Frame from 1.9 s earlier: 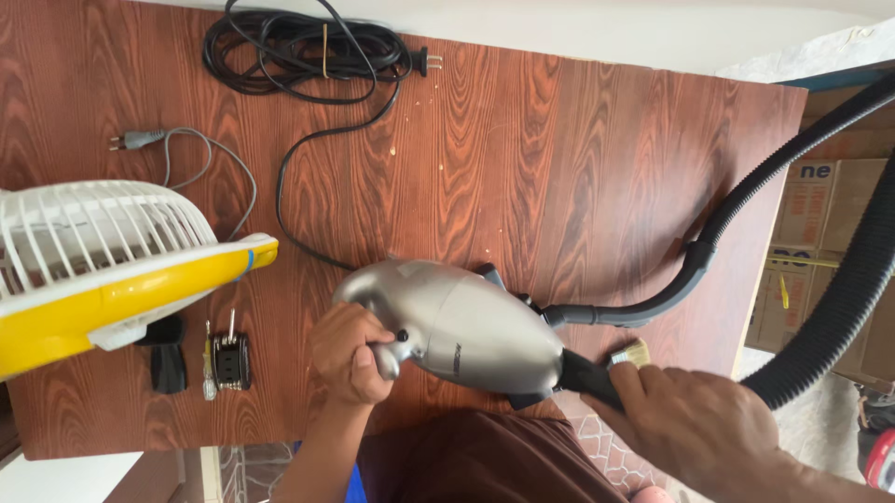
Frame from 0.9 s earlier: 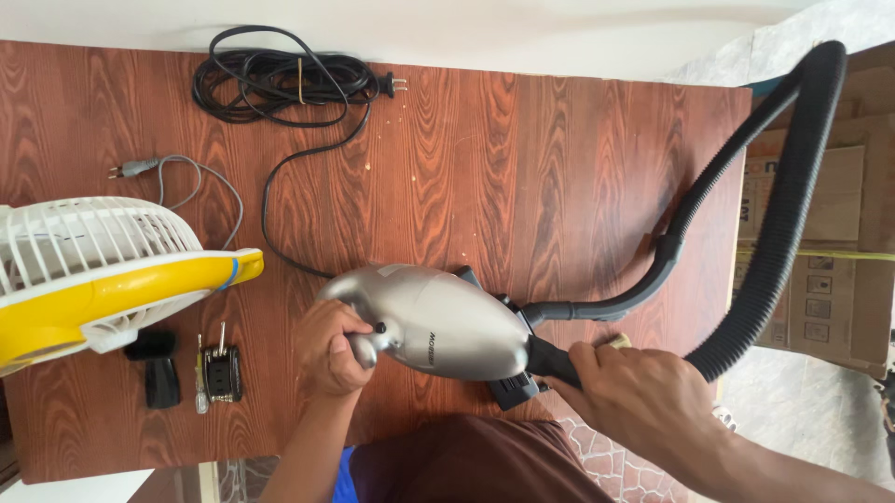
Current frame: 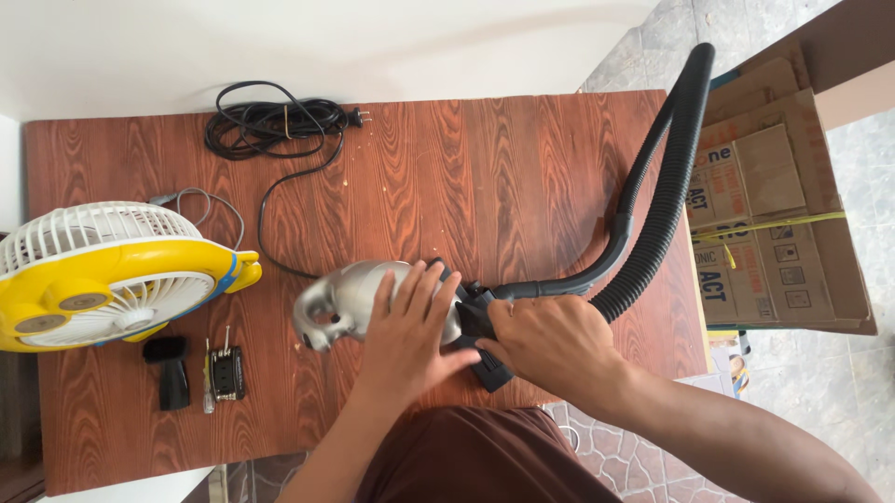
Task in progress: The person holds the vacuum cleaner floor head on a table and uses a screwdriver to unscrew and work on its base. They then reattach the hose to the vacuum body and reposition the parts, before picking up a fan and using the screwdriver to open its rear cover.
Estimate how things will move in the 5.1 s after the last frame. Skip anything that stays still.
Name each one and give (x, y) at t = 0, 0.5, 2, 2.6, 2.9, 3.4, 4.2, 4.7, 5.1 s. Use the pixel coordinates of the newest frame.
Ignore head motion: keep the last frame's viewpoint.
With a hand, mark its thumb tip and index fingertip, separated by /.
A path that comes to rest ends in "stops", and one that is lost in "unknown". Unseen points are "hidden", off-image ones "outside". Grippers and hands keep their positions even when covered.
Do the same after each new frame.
silver vacuum cleaner body: (375, 302) (379, 298) (413, 294) (409, 174) (404, 169) (411, 158) (401, 152) stops
black vacuum hose: (689, 98) (671, 97) (638, 107) (670, 116) (683, 134) (682, 153) (682, 151) (704, 142) (705, 165)
black vacuum floor head: (480, 349) (480, 349) (480, 349) (480, 349) (466, 310) (408, 302) (413, 306) (424, 282) (398, 282)
left hand: (476, 357)/(455, 273) (470, 338)/(454, 280) (395, 309)/(349, 303) (387, 188)/(339, 165) (381, 183)/(347, 157) (384, 184)/(364, 151) (428, 342)/(382, 291) (430, 321)/(395, 272) (403, 319)/(366, 277)
right hand: (483, 345)/(523, 329) (494, 344)/(522, 317) (515, 312)/(539, 290) (582, 267)/(608, 247) (581, 297)/(595, 286) (546, 324)/(551, 314) (665, 195)/(665, 201) (677, 200)/(686, 197) (678, 272)/(669, 269)

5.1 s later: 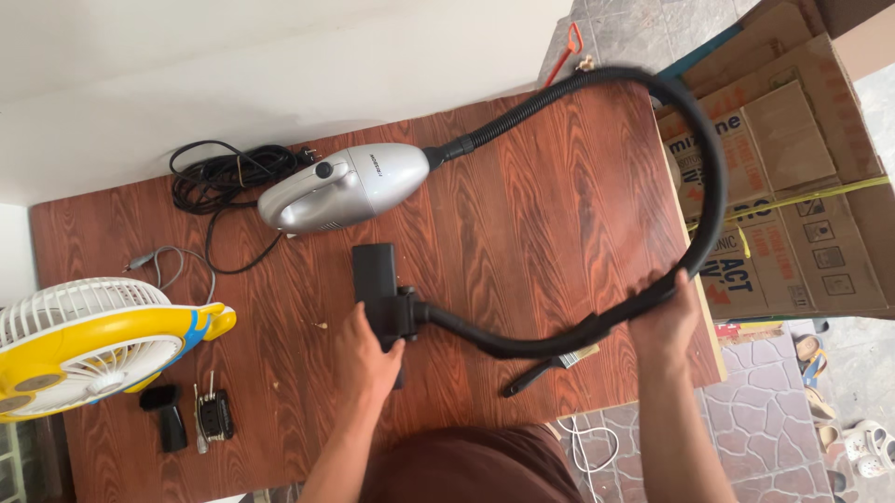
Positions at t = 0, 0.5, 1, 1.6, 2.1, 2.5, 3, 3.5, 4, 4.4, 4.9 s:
black vacuum hose: (706, 140) (684, 132) (669, 124) (644, 158) (676, 129) (685, 136) (683, 140) (672, 141) (665, 131) (650, 130) (619, 121)
black vacuum floor head: (379, 307) (335, 324) (326, 320) (331, 310) (329, 296) (329, 291) (334, 312) (330, 313) (324, 315) (309, 298) (335, 319)
left hand: (400, 338)/(358, 301) (367, 354)/(312, 325) (364, 345)/(307, 316) (385, 326)/(325, 303) (386, 317)/(322, 293) (378, 340)/(319, 307) (380, 355)/(321, 325) (392, 319)/(359, 285) (398, 318)/(365, 289) (380, 315)/(344, 288) (367, 315)/(341, 293)
right hand: (688, 264)/(678, 261) (608, 251)/(604, 250) (515, 339)/(501, 304) (498, 299)/(500, 272) (518, 267)/(512, 238) (531, 282)/(529, 238) (533, 286)/(533, 251) (473, 285)/(490, 285) (466, 272)/(492, 275) (445, 270)/(450, 238) (365, 217)/(342, 189)

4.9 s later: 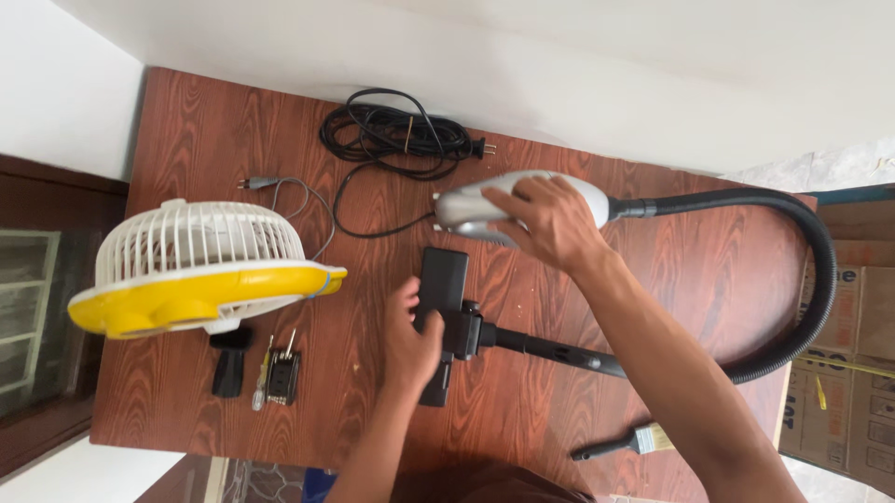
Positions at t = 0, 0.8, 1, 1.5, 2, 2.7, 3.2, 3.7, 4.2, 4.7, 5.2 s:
silver vacuum cleaner body: (520, 207) (494, 156) (493, 162) (462, 160) (489, 196) (522, 162) (509, 177) (492, 170) stops
black vacuum hose: (824, 258) (824, 258) (824, 258) (824, 258) (824, 258) (824, 258) (824, 258) (824, 258) (814, 288) (820, 272) (848, 298)
black vacuum floor head: (443, 324) (440, 330) (440, 330) (440, 330) (440, 330) (440, 330) (440, 330) (440, 330) (437, 318) (425, 270) (414, 249)
coiled black power cord: (394, 136) (372, 135) (372, 136) (374, 139) (390, 152) (387, 149) (375, 140) (368, 135) (363, 125) stops
left hand: (435, 312)/(415, 278) (382, 192)/(340, 161) (389, 177)/(348, 140) (342, 179)/(310, 159) (385, 233)/(358, 215) (402, 221)/(358, 192) (405, 190)/(360, 158) (376, 191)/(351, 158) (434, 368)/(389, 321) (421, 307)/(369, 275) (418, 286)/(369, 242)
right hand: (493, 225)/(486, 189) (480, 176)/(477, 129) (472, 182)/(466, 138) (428, 188)/(424, 141) (455, 231)/(448, 191) (483, 200)/(483, 149) (523, 248)/(575, 171) (496, 241)/(547, 164) (674, 341)/(734, 330) (681, 327)/(702, 317) (610, 282)/(615, 254)

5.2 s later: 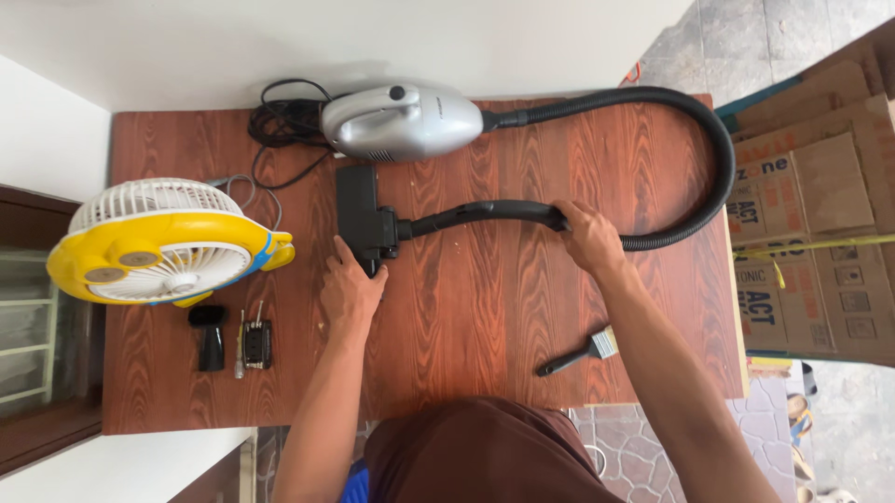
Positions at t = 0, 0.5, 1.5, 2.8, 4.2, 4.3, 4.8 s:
black vacuum hose: (724, 154) (719, 134) (719, 176) (724, 139) (712, 130) stops
black vacuum floor head: (361, 221) (352, 218) (356, 227) (367, 229) (349, 216) (349, 212) (347, 209)
left hand: (387, 267)/(334, 236) (382, 273)/(336, 236) (373, 294)/(329, 263) (402, 306)/(354, 269) (400, 279)/(358, 246) (404, 269)/(365, 233) (410, 277)/(377, 237)
right hand: (556, 221)/(553, 194) (553, 243)/(552, 209) (604, 277)/(616, 259) (560, 212)/(551, 182) (462, 176)/(474, 102) (451, 173)/(459, 87) (459, 196)/(474, 113)

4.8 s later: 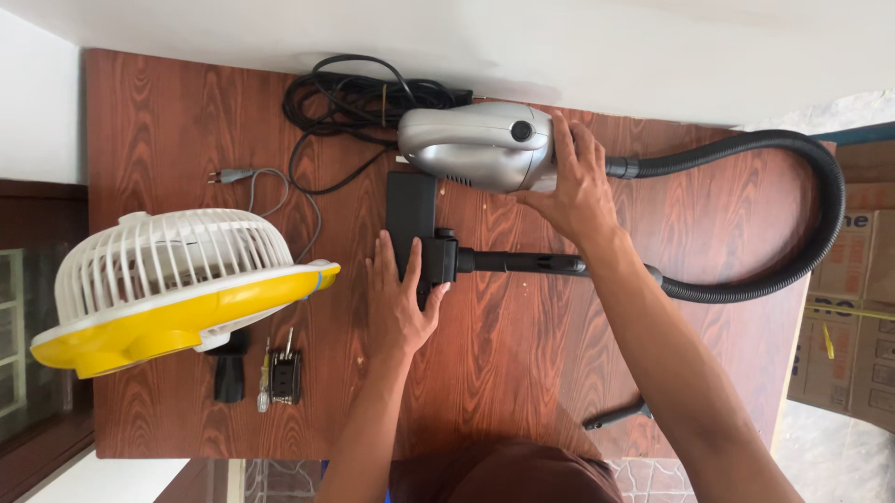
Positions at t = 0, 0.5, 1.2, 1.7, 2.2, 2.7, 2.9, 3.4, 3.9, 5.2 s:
black vacuum hose: (832, 196) (832, 196) (840, 210) (848, 214) (838, 220) (834, 235) (728, 298) stops
black-handled paintbrush: (626, 412) (626, 412) (626, 412) (626, 412) (626, 412) (626, 412) (626, 412) (632, 386) (508, 366) (491, 357)
black folding multi-tool: (285, 377) (285, 377) (285, 377) (285, 377) (285, 377) (285, 377) (285, 377) (285, 377) (285, 377) (322, 360)
small yellow and clear screwdriver: (264, 380) (264, 380) (264, 380) (264, 380) (264, 380) (264, 380) (264, 380) (264, 380) (264, 380) (299, 361)
left hand: (444, 283)/(414, 237) (439, 278)/(407, 233) (419, 307)/(380, 259) (405, 304)/(378, 255) (409, 325)/(380, 280) (407, 323)/(374, 277) (412, 323)/(381, 277) (429, 354)/(411, 317) (297, 365)/(290, 351) (340, 350)/(308, 341)
right hand: (515, 202)/(558, 109) (505, 199)/(556, 106) (607, 276)/(620, 230) (599, 264)/(604, 232) (655, 279)/(691, 236) (649, 286)/(679, 250) (633, 303)/(659, 276) (597, 356)/(619, 344) (510, 354)/(518, 337) (473, 355)/(484, 334)

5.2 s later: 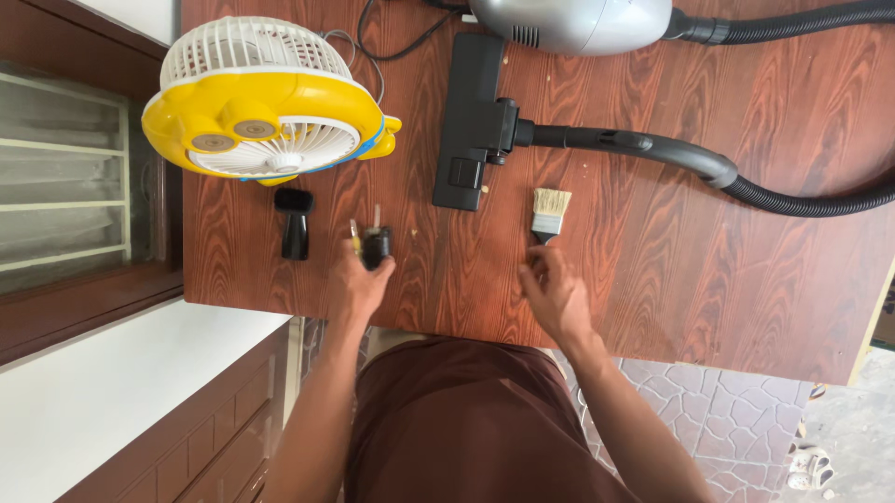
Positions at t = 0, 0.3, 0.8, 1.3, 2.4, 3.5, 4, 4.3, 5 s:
black folding multi-tool: (376, 247) (458, 274) (483, 279) (584, 237) (597, 226) stops
small yellow and clear screwdriver: (355, 243) (437, 273) (356, 257) (429, 263) (418, 265) (411, 218) (470, 238) (460, 204) (454, 251)
yellow and white fan: (263, 103) (263, 103) (263, 103) (263, 103) (263, 103) (266, 109) (301, 184) (339, 203) (266, 253)
left hand: (392, 257)/(362, 248) (460, 292)/(446, 267) (384, 261)/(390, 255) (440, 264)/(445, 255) (434, 264)/(435, 267) (283, 172)/(222, 133) (297, 208)/(272, 184) (318, 250)/(313, 223) (299, 221)/(286, 133)
right hand: (522, 267)/(534, 249) (458, 271)/(455, 261) (490, 274)/(503, 254) (575, 234)/(597, 203) (437, 299)/(445, 255) (433, 219)/(443, 227) (491, 232)/(467, 235) (472, 197)/(456, 196) (449, 255)/(455, 235)

